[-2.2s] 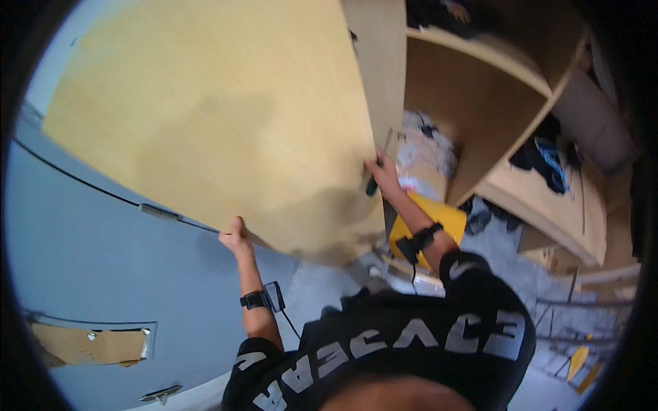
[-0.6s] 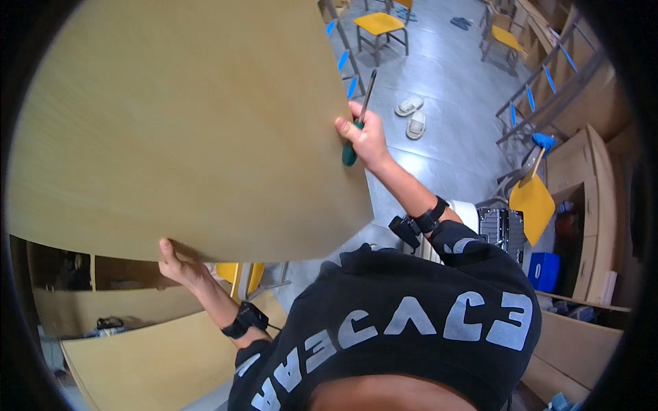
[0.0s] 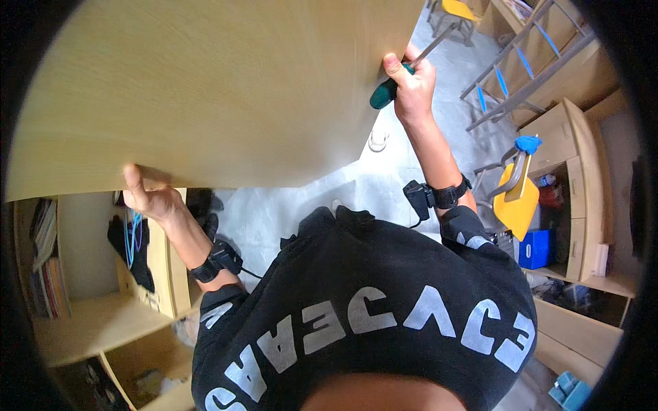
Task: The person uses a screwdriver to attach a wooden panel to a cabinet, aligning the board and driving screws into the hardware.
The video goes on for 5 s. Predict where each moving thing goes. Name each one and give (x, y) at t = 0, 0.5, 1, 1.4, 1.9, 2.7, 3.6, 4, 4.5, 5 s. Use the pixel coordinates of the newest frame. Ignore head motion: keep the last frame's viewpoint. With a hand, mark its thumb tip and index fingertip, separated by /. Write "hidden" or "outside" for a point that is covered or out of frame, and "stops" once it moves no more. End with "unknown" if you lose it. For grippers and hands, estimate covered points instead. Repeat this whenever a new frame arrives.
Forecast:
large wooden door panel: (221, 92) outside outside outside outside outside outside outside outside (269, 3)
green-handled screwdriver: (408, 68) outside outside outside outside outside (197, 4) (189, 6) (196, 13) (201, 67)
left hand: (128, 167)/(131, 146) outside outside outside/(236, 8) outside/(255, 2) outside/(268, 4) outside outside outside outside
right hand: (389, 50)/(384, 41) outside outside outside outside outside (198, 0)/(195, 6) (192, 1)/(187, 8) (202, 7)/(200, 14) (200, 68)/(200, 70)

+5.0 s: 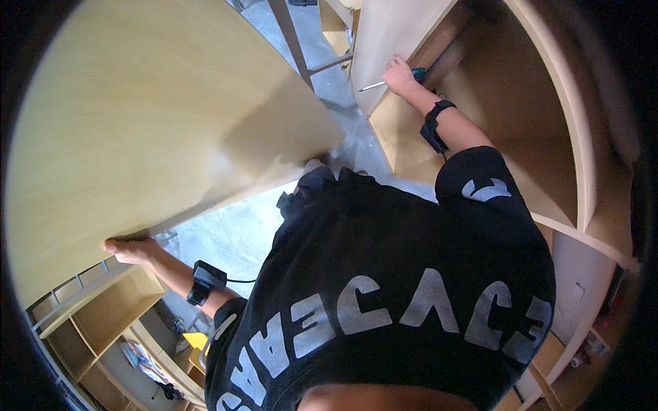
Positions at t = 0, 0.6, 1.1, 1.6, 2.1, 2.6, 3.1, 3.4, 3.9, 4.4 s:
large wooden door panel: (159, 134) (102, 68) (84, 38) hidden hidden hidden hidden hidden outside outside
green-handled screwdriver: (396, 80) (385, 72) (330, 29) (375, 14) (419, 25) (431, 59) (435, 70) (452, 72) (377, 206) (454, 295)
left hand: (105, 246)/(109, 222) (105, 218)/(122, 209) (105, 202)/(118, 190) (101, 176)/(117, 173) (105, 149)/(124, 146) (115, 142)/(130, 139) (110, 135)/(125, 120) (112, 120)/(131, 111) (94, 113)/(123, 98) (84, 110)/(106, 75)
right hand: (393, 77)/(394, 77) (386, 73)/(379, 70) (304, 35)/(295, 17) (349, 13)/(350, 19) (399, 18)/(400, 27) (413, 48)/(412, 54) (418, 60)/(417, 67) (438, 63)/(431, 60) (366, 220)/(372, 211) (453, 281)/(451, 285)

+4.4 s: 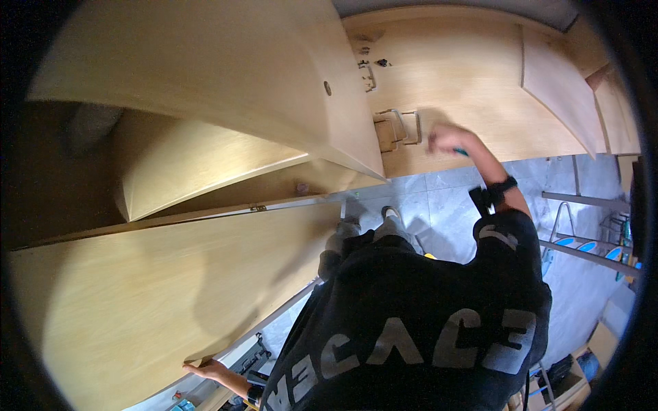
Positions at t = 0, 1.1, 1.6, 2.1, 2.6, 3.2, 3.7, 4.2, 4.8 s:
large wooden door panel: (164, 298) (121, 306) (142, 309) (168, 292) (116, 356) stops
green-handled screwdriver: (450, 148) hidden (387, 88) (385, 79) (381, 74) (444, 49) (414, 199) (120, 162) (125, 161)
left hand: (183, 367)/(181, 354) (152, 374)/(166, 364) (156, 373)/(172, 369) (152, 396)/(166, 382) (201, 341)/(214, 331) (344, 217)/(361, 206) (258, 287)/(281, 258) (112, 377)/(87, 352) (148, 200)/(144, 189)
right hand: (429, 151)/(437, 152) (368, 76)/(373, 75) (382, 91)/(386, 91) (382, 84)/(382, 83) (378, 77)/(381, 79) (426, 38)/(424, 38) (377, 212)/(373, 209) (143, 161)/(152, 144) (142, 179)/(136, 160)

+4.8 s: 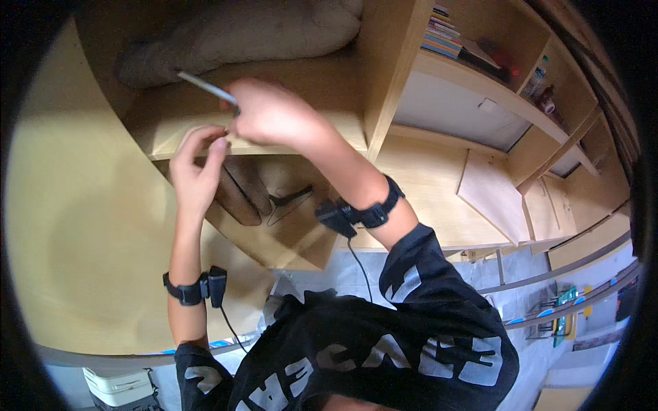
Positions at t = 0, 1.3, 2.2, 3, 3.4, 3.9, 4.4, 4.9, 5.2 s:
large wooden door panel: (87, 221) (87, 221) (87, 221) (87, 221) (87, 221) (87, 221) (87, 221) (65, 222) (62, 226)
green-handled screwdriver: (232, 101) (237, 186) (221, 197) (227, 206) (204, 202) (199, 194) (113, 92) (134, 44) (124, 47)
small metal screw: (226, 135) (187, 168) (171, 173) (171, 161) (149, 161) hidden hidden hidden hidden
left hand: (221, 140)/(221, 131) (173, 163)/(177, 150) (155, 173)/(162, 161) (160, 172)/(174, 157) (146, 172)/(158, 157) (149, 182)/(162, 168) (78, 153)/(64, 133) unknown
right hand: (237, 121)/(234, 108) (235, 192)/(254, 200) (222, 202)/(236, 216) (215, 200)/(221, 214) (206, 209)/(206, 175) (194, 207)/(166, 170) (89, 38)/(90, 12) (119, 12)/outside (110, 16)/(108, 3)

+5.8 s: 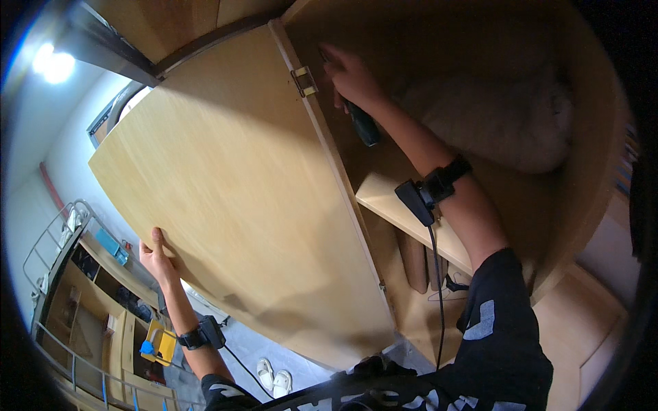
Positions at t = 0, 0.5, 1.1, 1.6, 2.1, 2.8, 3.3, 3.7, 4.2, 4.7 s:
large wooden door panel: (247, 200) (240, 206) (235, 204) (239, 199) (237, 197) (239, 198) (233, 196) (237, 198) (235, 197) (234, 203)
green-handled screwdriver: (347, 101) (341, 102) (338, 103) (337, 105) (361, 90) (375, 92) (371, 95) (370, 95) (364, 90) (363, 91)
small metal screw: hidden hidden (300, 47) (298, 48) (295, 57) (319, 70) (314, 73) (310, 77) (303, 77) (301, 80)
brass hinge: (304, 81) (304, 81) (297, 85) (294, 87) (301, 84) (301, 84) (301, 84) (298, 86) (292, 89) (290, 90)
right hand: (327, 68)/(321, 50) (320, 64)/(313, 44) (312, 63)/(304, 44) (310, 64)/(303, 42) (318, 63)/(296, 48) (340, 75)/(316, 63) (340, 79)/(315, 67) (339, 82)/(312, 70) (331, 80)/(303, 71) (327, 81)/(300, 74)

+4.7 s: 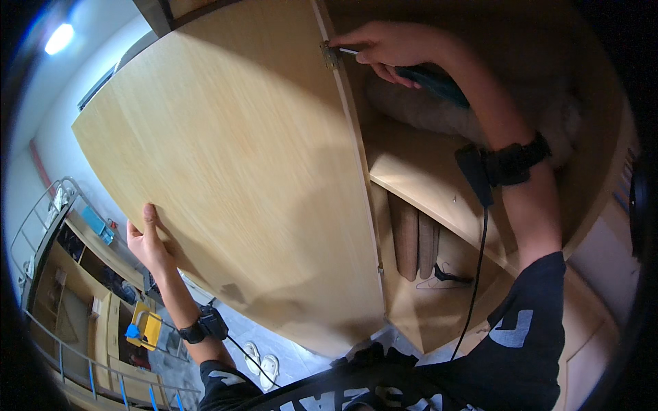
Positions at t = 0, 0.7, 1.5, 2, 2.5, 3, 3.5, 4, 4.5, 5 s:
green-handled screwdriver: (398, 69) (404, 68) (390, 48) (384, 43) (385, 38) (387, 38) (401, 37) (403, 45) (401, 54) (399, 56)
small metal screw: (335, 48) (341, 47) (329, 47) (326, 51) (325, 48) (328, 50) (344, 55) (355, 63) stops
right hand: (364, 53)/(334, 43) (370, 51)/(342, 41) (353, 57)/(345, 48) (363, 54)/(356, 43) (378, 50)/(373, 38) (408, 47)/(405, 35) (417, 42)/(402, 27) (428, 31)/(430, 18) (426, 35)/(434, 14) (425, 49)/(435, 24)

